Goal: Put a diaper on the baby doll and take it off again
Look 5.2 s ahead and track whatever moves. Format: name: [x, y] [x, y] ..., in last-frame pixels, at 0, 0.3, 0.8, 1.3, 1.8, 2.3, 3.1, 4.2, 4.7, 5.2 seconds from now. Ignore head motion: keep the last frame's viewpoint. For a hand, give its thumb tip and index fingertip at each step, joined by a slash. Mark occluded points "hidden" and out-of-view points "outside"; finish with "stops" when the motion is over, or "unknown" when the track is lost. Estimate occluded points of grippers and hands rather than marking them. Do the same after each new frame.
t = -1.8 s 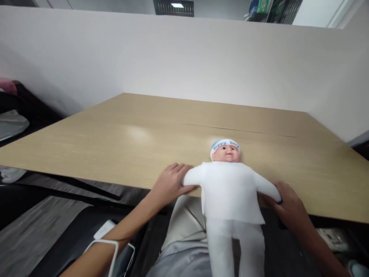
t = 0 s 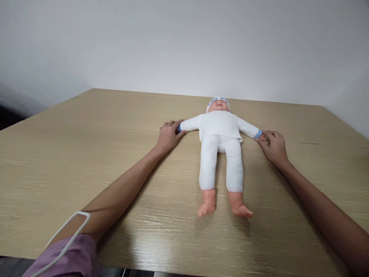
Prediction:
white disposable diaper: outside outside outside outside outside outside [230, 275] outside outside [221, 254]
left hand: [186, 130]/[183, 121] [187, 129]/[184, 119] [178, 130]/[177, 126] [177, 130]/[176, 126] [177, 131]/[176, 127] [180, 152]/[184, 144] unknown
right hand: [258, 138]/[259, 133] [258, 137]/[259, 132] [261, 136]/[265, 134] [262, 137]/[263, 135] [263, 138]/[265, 135] [268, 170]/[266, 161] [240, 267]/[239, 256] outside outside/[225, 261] [220, 253]/[212, 220]

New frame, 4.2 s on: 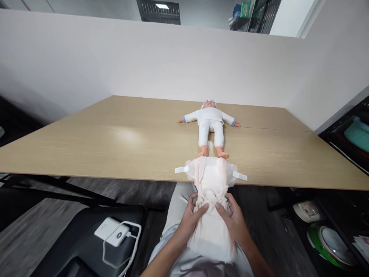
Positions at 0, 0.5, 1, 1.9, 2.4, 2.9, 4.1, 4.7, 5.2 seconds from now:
baby doll in white outfit: [210, 121] [210, 121] [210, 121] [207, 113] [207, 110] [206, 110] [207, 121] [208, 129] [208, 129]
white disposable diaper: [212, 202] [212, 200] [208, 181] [212, 181] [210, 147] hidden [207, 138] [209, 137] [208, 125]
left hand: [208, 204]/[202, 196] [210, 207]/[198, 194] [199, 152]/[202, 142] [219, 129]/[225, 126] [219, 115]/[223, 109] [219, 121]/[223, 115] [191, 144]/[202, 140] [200, 142]/[201, 142] [204, 111]/[202, 115]
right hand: [216, 204]/[217, 199] [210, 185]/[209, 172] [207, 178]/[203, 163] [205, 170]/[200, 156] [202, 132]/[201, 127] unknown

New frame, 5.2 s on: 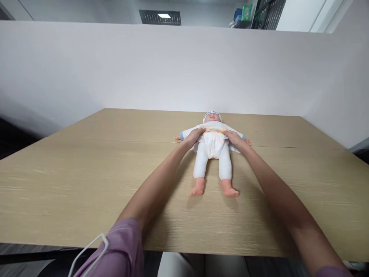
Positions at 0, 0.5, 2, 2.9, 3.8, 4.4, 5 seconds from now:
white disposable diaper: [213, 145] [216, 159] stops
left hand: [209, 129]/[206, 133] [203, 142]/[200, 147] [229, 154]/[230, 135] [188, 158]/[180, 164] [206, 148]/[202, 149] [213, 177]/[202, 178] [211, 175]/[207, 177]
right hand: [221, 130]/[219, 133] [234, 152]/[236, 152] [228, 161]/[222, 148] [204, 151]/[211, 150] [214, 144]/[214, 143] [220, 178]/[224, 180] [218, 184]/[219, 180]

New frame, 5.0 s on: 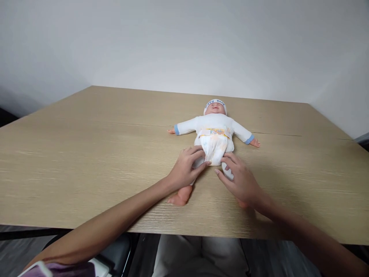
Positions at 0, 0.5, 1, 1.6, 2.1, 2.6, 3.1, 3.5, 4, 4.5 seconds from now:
baby doll in white outfit: [214, 137] [214, 137] [214, 137] [214, 137] [214, 137] [214, 137] [214, 137] [214, 140] [225, 153] outside
white disposable diaper: [214, 148] [212, 148] [212, 149] [213, 150] [214, 150] [215, 150] [215, 151] [214, 150] [231, 163] outside
left hand: [210, 162]/[206, 164] [208, 161]/[195, 149] [210, 159]/[209, 156] [208, 156]/[209, 155] [210, 157]/[207, 159] [210, 155]/[210, 153] [202, 150]/[200, 152] [192, 134]/[188, 126] [199, 143]/[189, 140] outside
right hand: [217, 170]/[218, 167] [220, 164]/[226, 157] [219, 165]/[220, 163] [217, 163]/[221, 165] [221, 158]/[224, 164] [221, 158]/[231, 166] [231, 154]/[232, 158] [237, 137]/[241, 126] [239, 143]/[238, 138] outside/[261, 254]

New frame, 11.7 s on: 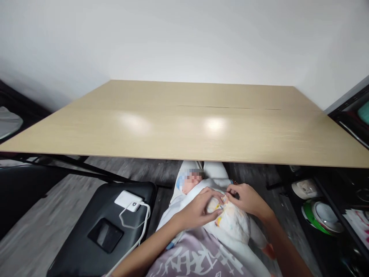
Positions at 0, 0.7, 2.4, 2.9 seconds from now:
baby doll in white outfit: [214, 206] [214, 206] [206, 203] [204, 210]
white disposable diaper: [229, 219] [228, 219] [259, 234] [215, 167]
left hand: [221, 214]/[223, 202] [217, 214]/[218, 211] [243, 208]/[240, 191] [243, 236]/[246, 212]
right hand: [227, 195]/[227, 198] [227, 191]/[229, 195] [252, 232]/[244, 213] [218, 172]/[219, 166]

